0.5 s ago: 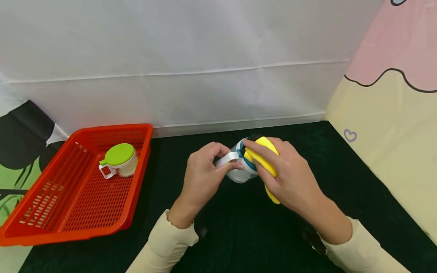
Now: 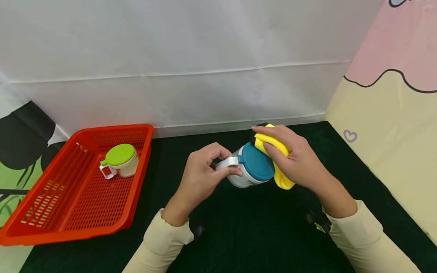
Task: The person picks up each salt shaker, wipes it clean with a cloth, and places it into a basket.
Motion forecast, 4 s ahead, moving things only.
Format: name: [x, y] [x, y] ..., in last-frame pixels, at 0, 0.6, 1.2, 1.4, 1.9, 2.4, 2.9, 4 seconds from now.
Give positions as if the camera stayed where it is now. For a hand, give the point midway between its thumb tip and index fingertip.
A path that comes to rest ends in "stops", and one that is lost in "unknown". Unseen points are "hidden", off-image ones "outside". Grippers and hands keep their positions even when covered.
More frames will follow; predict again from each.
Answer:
salt shaker with blue lid: [250, 165] [247, 161] [238, 152] [237, 151] [237, 142] [183, 127] [120, 140] [114, 186]
yellow cloth: [277, 158] [278, 159] [258, 167] [271, 165] [262, 174] [271, 193] [284, 195] [290, 197]
left hand: [230, 165] [226, 162] [221, 157] [218, 154] [209, 146] [156, 131] [91, 144] [92, 183]
right hand: [252, 141] [258, 139] [241, 170] [251, 163] [256, 145] [256, 168] [269, 170] [277, 171]

